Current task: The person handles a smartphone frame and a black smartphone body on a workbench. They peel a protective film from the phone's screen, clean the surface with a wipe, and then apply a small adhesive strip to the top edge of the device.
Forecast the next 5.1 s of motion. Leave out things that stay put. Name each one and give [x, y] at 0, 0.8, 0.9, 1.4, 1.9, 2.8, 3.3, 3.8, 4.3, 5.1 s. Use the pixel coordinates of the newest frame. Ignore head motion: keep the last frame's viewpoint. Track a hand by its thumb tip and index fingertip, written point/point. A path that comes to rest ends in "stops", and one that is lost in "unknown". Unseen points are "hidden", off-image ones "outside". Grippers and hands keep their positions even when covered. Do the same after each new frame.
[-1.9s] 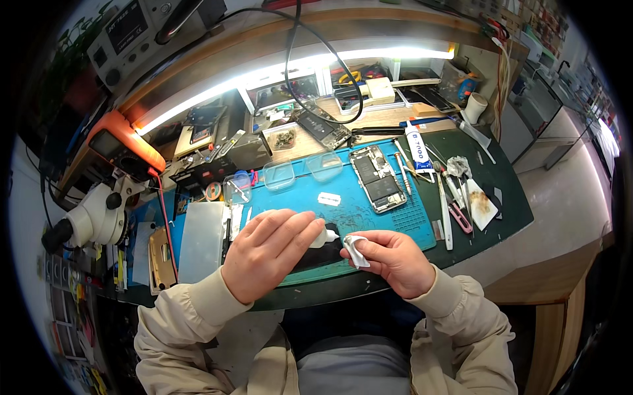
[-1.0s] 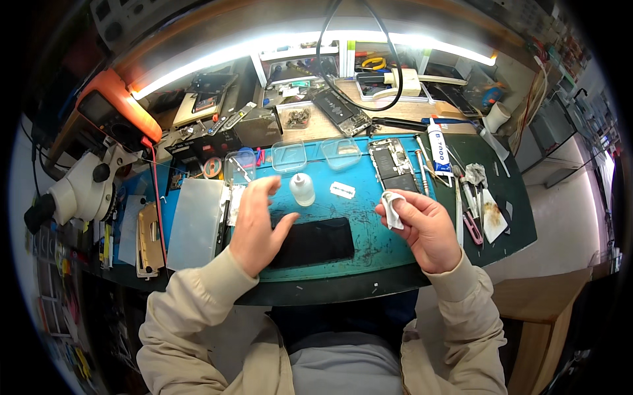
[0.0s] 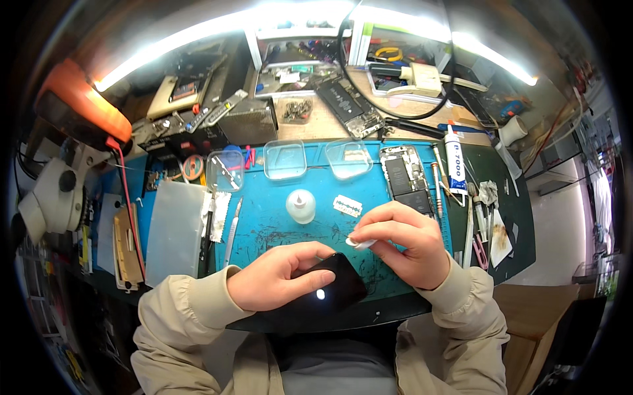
white cleaning wipe: [360, 243] [343, 263] [357, 279] [359, 282] [393, 268] [375, 299] [382, 279] [371, 271] [350, 292] [363, 265]
left hand: [330, 280]/[337, 262] [328, 280]/[343, 264] [327, 276]/[342, 261] [326, 274]/[340, 258] [324, 265]/[337, 250] [321, 263]/[334, 252] [325, 275]/[334, 260] [322, 268]/[330, 253] [318, 263]/[320, 242] [317, 263]/[322, 243]
right hand: [368, 245]/[357, 236] [367, 265]/[341, 260] [371, 282]/[352, 275] [376, 285]/[356, 279] [404, 270]/[389, 259] [397, 291]/[372, 291] [393, 281]/[378, 269] [386, 276]/[371, 261] [367, 296]/[352, 284] [375, 277]/[362, 263]

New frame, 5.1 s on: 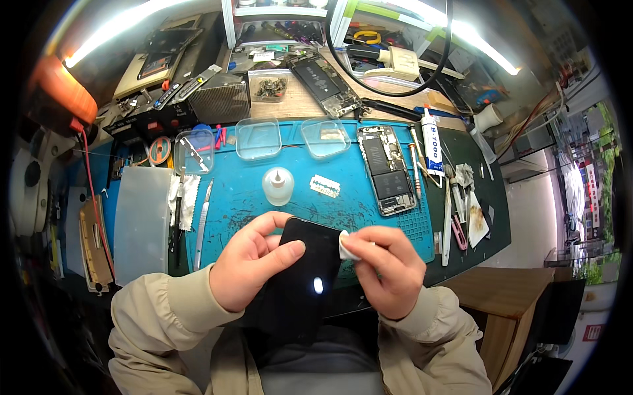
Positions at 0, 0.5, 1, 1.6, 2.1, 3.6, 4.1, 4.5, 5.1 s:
white cleaning wipe: [346, 247] [335, 269] [348, 236] [312, 296] [313, 295] [326, 316] [306, 334] [306, 288] [302, 299]
black phone screen panel: [301, 279] [300, 276] [300, 276] [291, 267] [289, 268] [293, 278] [292, 270] [286, 268] [286, 267]
left hand: [298, 247]/[300, 226] [294, 239]/[299, 219] [303, 247]/[310, 222] [299, 241]/[309, 213] [300, 238]/[306, 206] [305, 249]/[312, 211] [299, 245]/[313, 211] [297, 244]/[313, 213] [295, 241]/[309, 210]
right hand: [359, 260]/[347, 245] [354, 277]/[337, 266] [364, 246]/[352, 229] [333, 298]/[318, 289] [330, 297]/[318, 289] [343, 312]/[329, 309] [325, 326]/[314, 326] [323, 297]/[316, 286] [320, 306]/[314, 294]

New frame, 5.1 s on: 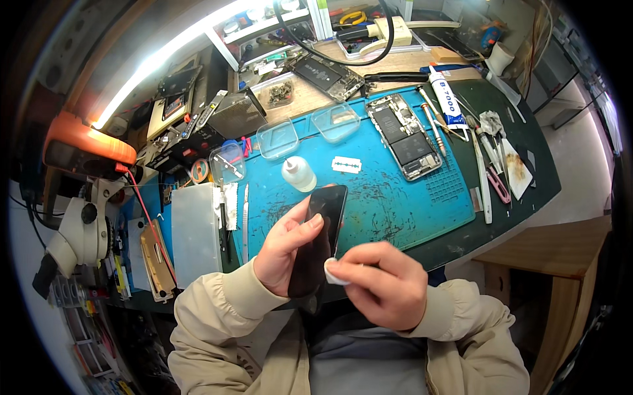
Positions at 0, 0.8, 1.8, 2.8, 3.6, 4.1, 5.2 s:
white cleaning wipe: [333, 273] [386, 236] stops
double-edge razor blade: [346, 165] [343, 175] [320, 239] [321, 241] [322, 242] [318, 249] [318, 245]
left hand: [319, 218]/[333, 190] [309, 230]/[327, 218] [305, 234]/[323, 207] [312, 231]/[324, 202] [316, 238]/[317, 196] [318, 236]/[317, 198] [312, 230]/[320, 202]
right hand: [352, 278]/[336, 263] [357, 172]/[359, 159] [339, 239]/[340, 230] [339, 242]/[339, 231] [338, 244]/[337, 232] [336, 249]/[331, 236] [335, 255]/[330, 237]

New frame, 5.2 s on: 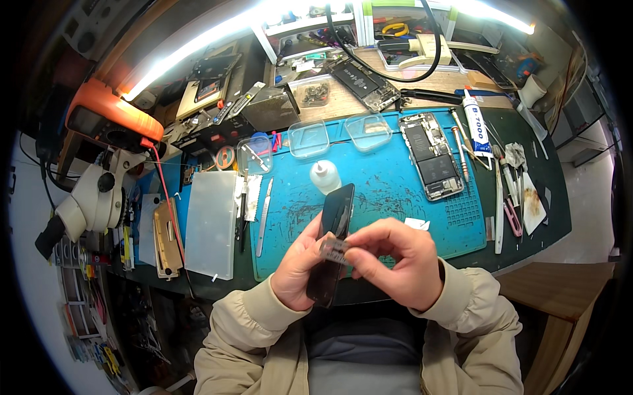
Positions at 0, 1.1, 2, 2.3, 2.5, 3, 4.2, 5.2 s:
black phone screen panel: [331, 245] [332, 245] [333, 245] [333, 245] [332, 246] [333, 246] [356, 259] [391, 280]
double-edge razor blade: [335, 251] [341, 246] [345, 248] [343, 253] [345, 251] [343, 259] [410, 187] [410, 187]
left hand: [331, 234]/[341, 207] [335, 240]/[341, 202] [334, 238]/[340, 200] [333, 239]/[340, 202] [334, 239]/[341, 203] [336, 241]/[345, 205] [307, 250]/[323, 207] [361, 284]/[362, 222]
right hand: [350, 262]/[348, 245] [359, 252]/[354, 239] [359, 256]/[357, 242] [359, 261]/[357, 247] [361, 263]/[357, 249] [360, 270]/[357, 256] [391, 253]/[375, 215] [391, 299]/[401, 243]

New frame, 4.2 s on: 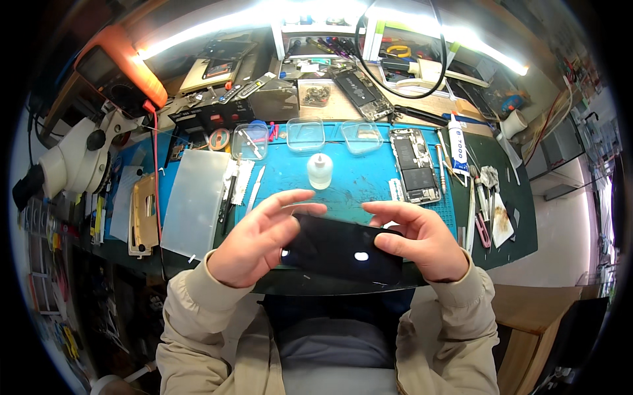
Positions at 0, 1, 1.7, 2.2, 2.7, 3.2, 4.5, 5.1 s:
black phone screen panel: [343, 249] [371, 274] [369, 279] [369, 282] [369, 283] [380, 276] [392, 290] [395, 292]
left hand: [302, 233]/[315, 197] [347, 272]/[350, 215] [349, 275]/[356, 222] [346, 276]/[356, 227] [349, 279]/[355, 230] [343, 270]/[358, 241] [363, 298]/[380, 281] [366, 297]/[382, 284]
right hand: [376, 246]/[362, 211] [372, 291]/[380, 242] [373, 293]/[378, 245] [374, 294]/[375, 246] [377, 294]/[373, 248] [379, 292]/[387, 242] [382, 297]/[415, 256] [381, 300]/[418, 264]

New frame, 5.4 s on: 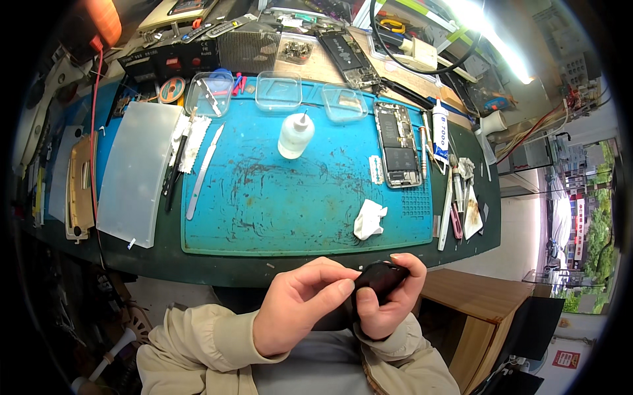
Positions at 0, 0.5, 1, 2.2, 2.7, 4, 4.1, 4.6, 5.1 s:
black phone screen panel: [373, 285] [369, 288] [367, 288] [358, 307] [358, 311] [385, 282] [382, 284] [385, 274] [387, 278]
left hand: [344, 287]/[358, 276] [345, 284]/[352, 279] [343, 282]/[351, 278] [333, 261]/[346, 255] [344, 286]/[334, 284] [351, 295]/[361, 288] [350, 290]/[354, 288] [346, 302]/[360, 271] [349, 295]/[362, 282]
right hand: [355, 292]/[397, 255] [346, 296]/[388, 264] [344, 302]/[380, 263] [347, 307]/[377, 267] [343, 314]/[359, 273] [372, 285]/[408, 251] [365, 288]/[406, 253] [393, 253]/[416, 225] [390, 264]/[424, 237]

